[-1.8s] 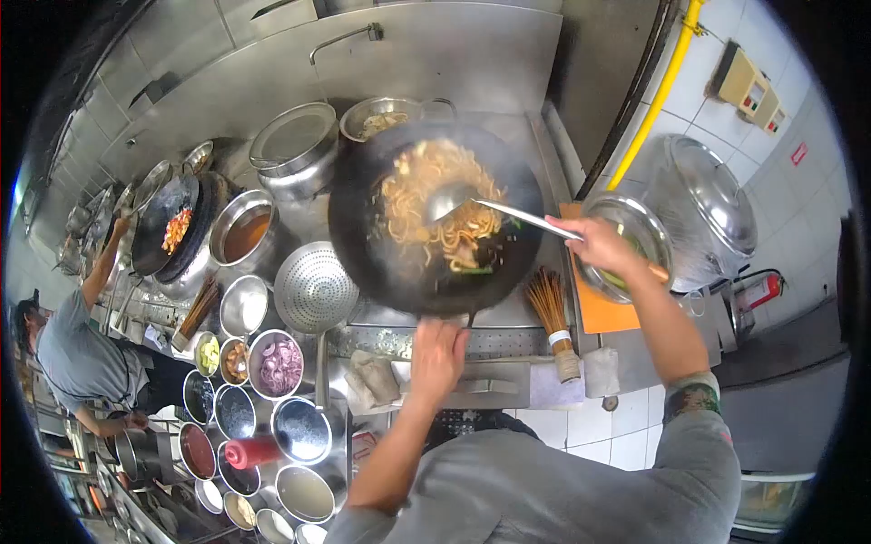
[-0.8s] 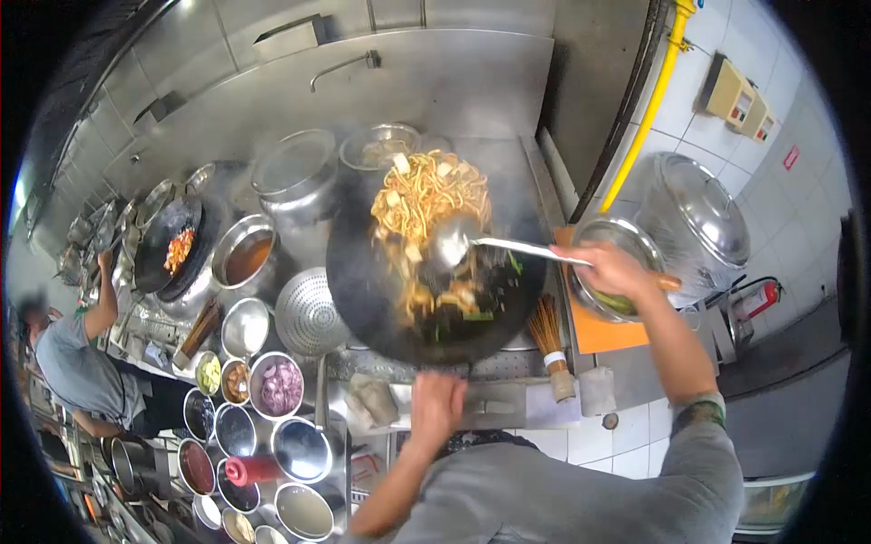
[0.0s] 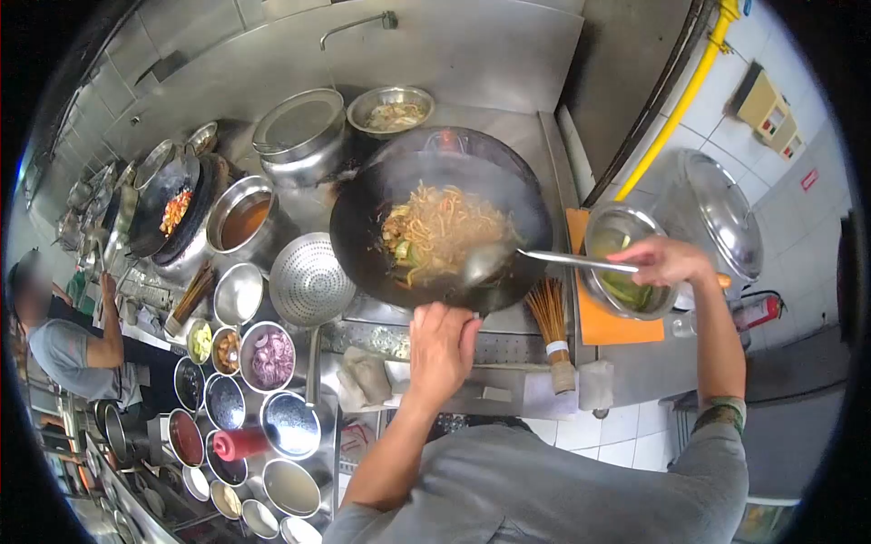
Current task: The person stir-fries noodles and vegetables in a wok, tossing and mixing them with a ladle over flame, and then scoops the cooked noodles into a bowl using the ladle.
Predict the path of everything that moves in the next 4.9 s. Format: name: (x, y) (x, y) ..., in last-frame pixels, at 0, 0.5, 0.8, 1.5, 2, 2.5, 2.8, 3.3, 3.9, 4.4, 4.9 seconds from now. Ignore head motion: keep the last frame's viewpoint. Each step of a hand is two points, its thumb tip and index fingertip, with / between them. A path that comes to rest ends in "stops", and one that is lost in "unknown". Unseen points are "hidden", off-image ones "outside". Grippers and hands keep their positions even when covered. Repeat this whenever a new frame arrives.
black wok: (442, 234) (440, 238) (442, 236) (438, 210) (438, 210) (438, 210) (445, 210) (448, 248) (445, 230) (439, 218) (448, 228)
steel ladle with wooden handle: (572, 260) (554, 249) (554, 225) (540, 220) (521, 213) (505, 237) (524, 262) (548, 258) (560, 262) (543, 223) (543, 264)
beige kitchen cloth: (369, 374) (369, 374) (369, 374) (369, 374) (367, 372) (399, 337) (445, 305) (450, 382) (449, 339) (435, 313) (455, 325)
stir-fried noodles and vegetables: (442, 234) (433, 228) (428, 186) (429, 216) (429, 216) (422, 226) (428, 233) (439, 198) (436, 227) (437, 232) (444, 235)
left hand: (473, 321)/(468, 315) (473, 330)/(467, 326) (460, 366)/(456, 363) (355, 374)/(328, 356) (377, 386)/(356, 373) (368, 324)/(392, 322) (442, 284)/(450, 282) (446, 366)/(456, 355) (446, 320)/(463, 320) (438, 294)/(447, 288) (452, 303)/(465, 298)
right hand: (635, 280)/(608, 257) (603, 274)/(577, 248) (597, 256)/(574, 229) (536, 257)/(545, 231) (519, 235)/(523, 212) (546, 281)/(531, 244) (561, 323)/(558, 289) (595, 288)/(574, 262) (602, 289)/(580, 262) (580, 290)/(577, 260) (612, 307)/(596, 279)

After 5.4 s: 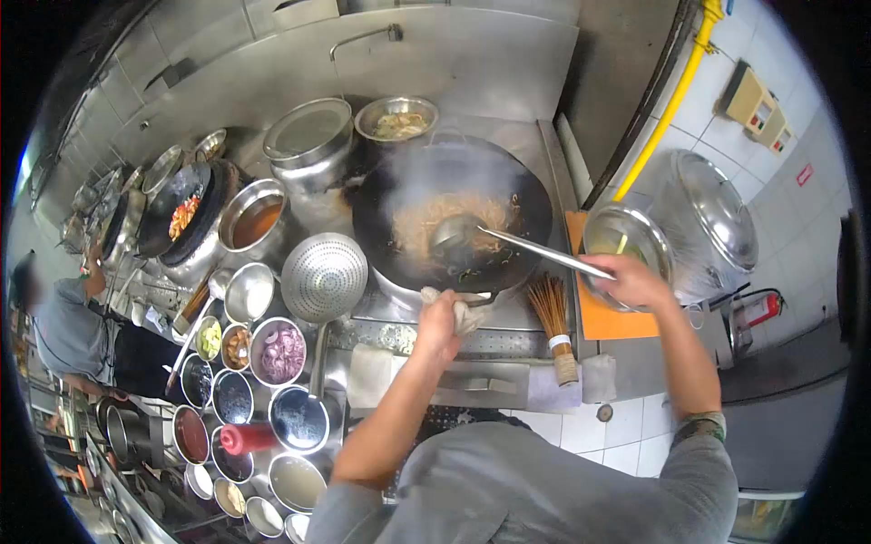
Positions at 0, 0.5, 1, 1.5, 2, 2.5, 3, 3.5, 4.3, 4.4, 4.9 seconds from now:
black wok: (452, 218) (453, 216) (450, 225) (450, 247) (448, 222) (452, 212) (449, 212) (455, 216) (457, 223) (454, 240) (450, 229)
steel ladle with wooden handle: (536, 249) (538, 252) (547, 274) (557, 257) (590, 253) (538, 233) (511, 212) (545, 231) (539, 243) (552, 249) (560, 251)
beige kitchen cloth: (455, 313) (456, 317) (456, 327) (447, 349) (452, 327) (446, 294) (449, 297) (454, 304) (465, 336) (461, 373) (461, 346)
stir-fried noodles and vegetables: (449, 224) (452, 218) (452, 220) (444, 224) (448, 224) (450, 216) (439, 216) (452, 231) (448, 205) (450, 195) (449, 206)
left hand: (454, 294)/(468, 292) (456, 306)/(468, 303) (452, 304)/(462, 299) (436, 331)/(463, 332) (447, 310)/(464, 308) (446, 280)/(453, 274) (448, 277)/(455, 273) (451, 287)/(462, 285) (461, 329)/(472, 323) (458, 350)/(467, 337) (456, 330)/(467, 324)
right hand: (599, 285)/(582, 259) (599, 289)/(584, 263) (614, 312)/(599, 288) (632, 292)/(615, 267) (667, 298)/(650, 271) (540, 275)/(551, 255) (522, 245)/(522, 228) (617, 276)/(601, 251) (603, 282)/(590, 257) (618, 279)/(604, 252) (622, 313)/(612, 283)

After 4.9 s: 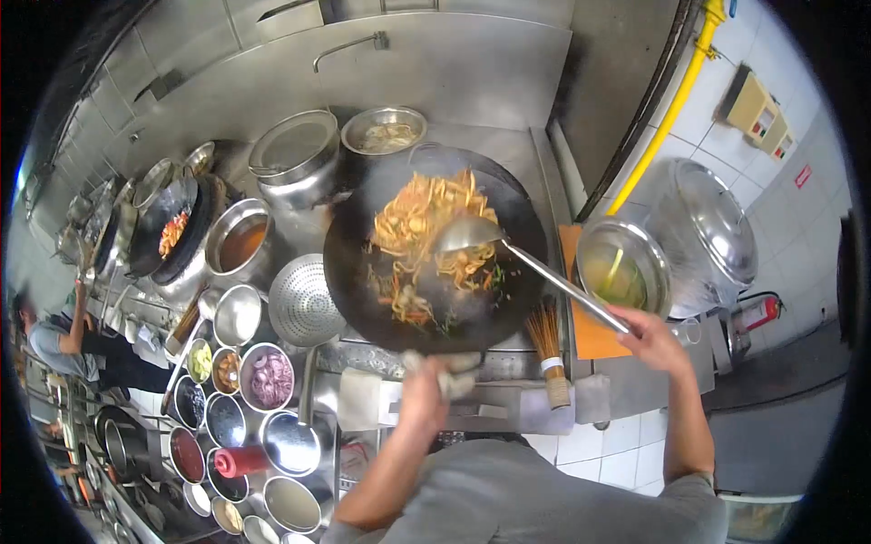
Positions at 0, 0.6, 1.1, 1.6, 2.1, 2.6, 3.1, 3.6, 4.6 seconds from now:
black wok: (435, 256) (438, 241) (439, 234) (446, 258) (441, 254) (442, 254) (458, 272) (438, 290) (429, 293)
steel ladle with wooden handle: (551, 276) (509, 281) (483, 255) (541, 285) (539, 276) (561, 251) (542, 317) (532, 322) (539, 330)
beige kitchen cloth: (448, 375) (447, 326) (444, 330) (465, 355) (449, 348) (443, 367) (440, 391) (436, 406) (435, 397)
stir-fried noodles and vegetables: (433, 231) (436, 246) (427, 249) (433, 260) (432, 259) (431, 254) (446, 281) (437, 312) (401, 368)
left hand: (442, 361)/(454, 354) (439, 309)/(451, 306) (441, 304)/(452, 304) (461, 336)/(475, 332) (443, 326)/(457, 324) (440, 349)/(447, 334) (435, 376)/(442, 364) (436, 393)/(446, 384) (430, 379)/(436, 375)
right hand: (616, 340)/(606, 309) (526, 336)/(529, 307) (515, 299)/(506, 277) (618, 321)/(602, 295) (614, 309)/(594, 283) (602, 329)/(597, 293) (582, 340)/(556, 331) (562, 338)/(537, 344) (559, 395)/(546, 379)

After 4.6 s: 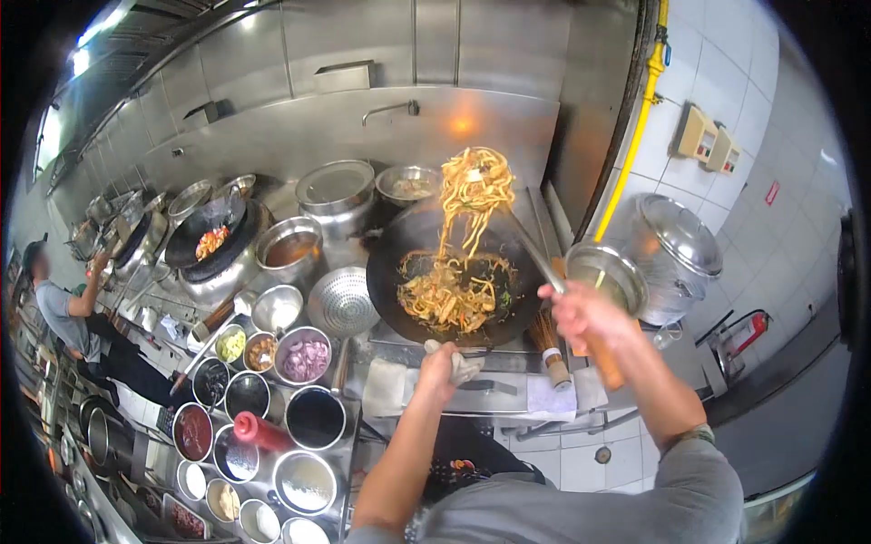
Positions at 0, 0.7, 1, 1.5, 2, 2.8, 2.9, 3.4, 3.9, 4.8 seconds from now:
black wok: (457, 276) (461, 272) (461, 275) (463, 272) (319, 439) outside outside outside outside outside
steel ladle with wooden handle: (536, 256) (525, 267) (530, 300) (536, 288) (407, 404) hidden hidden hidden hidden hidden
beige kitchen cloth: (459, 363) (457, 367) (463, 364) (466, 354) (415, 513) outside outside outside stops
stir-fried noodles and vegetables: (449, 290) (450, 290) (461, 282) (465, 278) (312, 440) outside outside outside outside outside
left hand: (455, 346)/(460, 346) (455, 352)/(463, 346) (459, 349)/(467, 346) (459, 340)/(465, 332) (402, 517)/(396, 503) outside outside outside outside outside
right hand: (556, 298)/(546, 296) (535, 318)/(532, 320) (553, 307)/(542, 309) (556, 295)/(547, 301) (485, 392)/(464, 409) unknown

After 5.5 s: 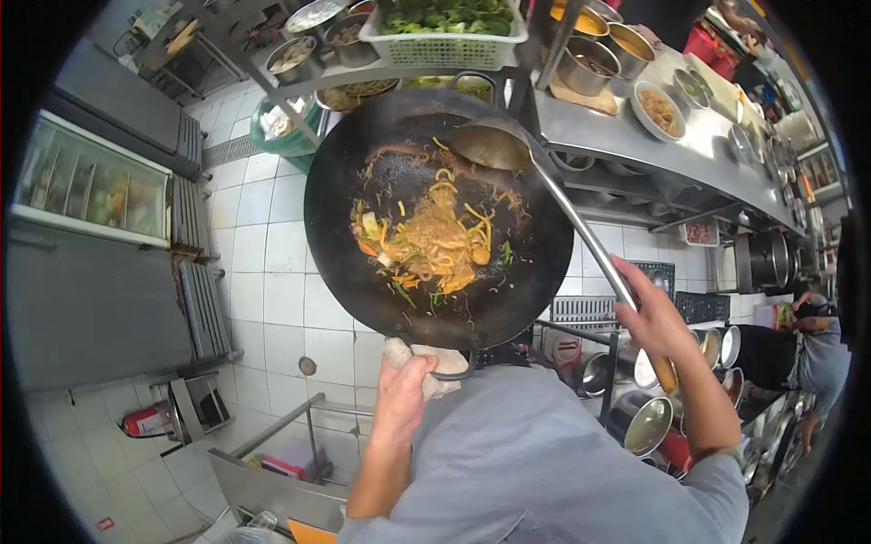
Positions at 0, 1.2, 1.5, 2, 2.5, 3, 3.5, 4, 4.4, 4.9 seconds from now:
black wok: (438, 219) (536, 198) (603, 182) (604, 182) (600, 184) (563, 188) (428, 242) (359, 280) (341, 260) (349, 283)
steel ladle with wooden handle: (582, 228) (613, 241) (712, 193) (703, 154) (705, 152) (626, 202) (536, 251) (408, 322) (449, 286) (441, 314)
beige kitchen cloth: (434, 369) (498, 330) (554, 296) (556, 295) (550, 297) (521, 319) (445, 369) (374, 372) (394, 366) (376, 378)
stir-fried noodles and vegetables: (430, 242) (547, 164) (666, 101) (668, 109) stops
left hand: (429, 362)/(428, 336) (493, 317)/(498, 297) (553, 278)/(558, 269) (556, 279)/(557, 268) (547, 282)/(550, 275) (518, 303)/(523, 290) (447, 358)/(442, 341) (372, 367)/(367, 353) (390, 359)/(371, 348) (374, 372)/(365, 353)
right hand: (623, 308)/(616, 259) (649, 299)/(633, 276) (729, 247)/(715, 224) (702, 190)/(702, 176) (702, 192)/(713, 172) (650, 276)/(646, 237) (563, 309)/(556, 274) (473, 354)/(451, 335) (488, 327)/(478, 305) (513, 343)/(491, 327)

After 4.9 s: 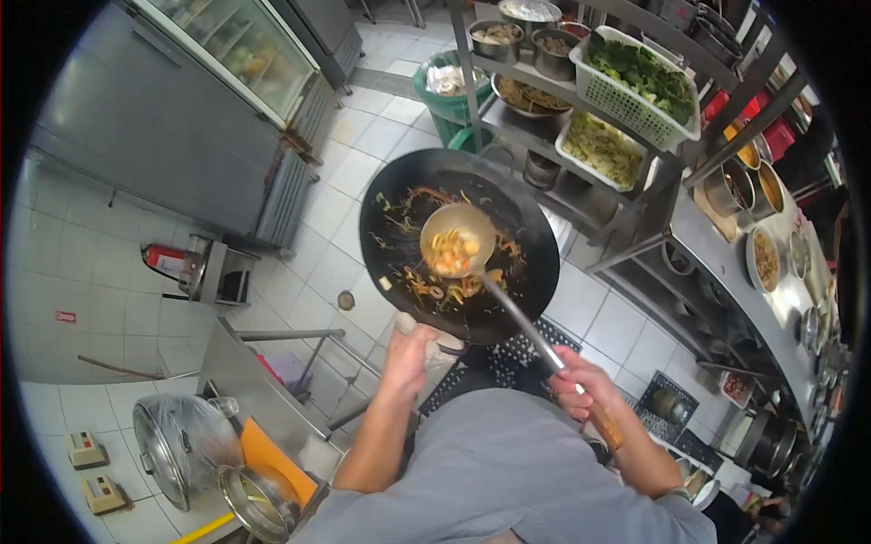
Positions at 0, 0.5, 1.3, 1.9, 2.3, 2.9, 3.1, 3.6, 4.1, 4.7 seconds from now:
black wok: (459, 248) (450, 242) (691, 274) (730, 300) (726, 280) (730, 263) (747, 374) outside outside outside
steel ladle with wooden handle: (520, 318) (508, 333) (777, 329) (783, 320) (781, 305) (784, 384) outside outside outside outside
beige kitchen cloth: (431, 340) (441, 332) (576, 372) (597, 365) (606, 330) (595, 295) (608, 365) outside outside outside
left hand: (434, 333)/(434, 313) (446, 327)/(429, 315) (577, 358)/(582, 343) (605, 345)/(612, 338) (614, 311)/(618, 310) (609, 291)/(617, 290) (619, 364)/(629, 363) outside outside outside
right hand: (563, 375)/(552, 352) (557, 382)/(539, 364) (760, 379)/(763, 361) (763, 355)/(774, 340) (760, 338)/(773, 328) (753, 419)/(755, 413) outside/(684, 536) outside outside outside

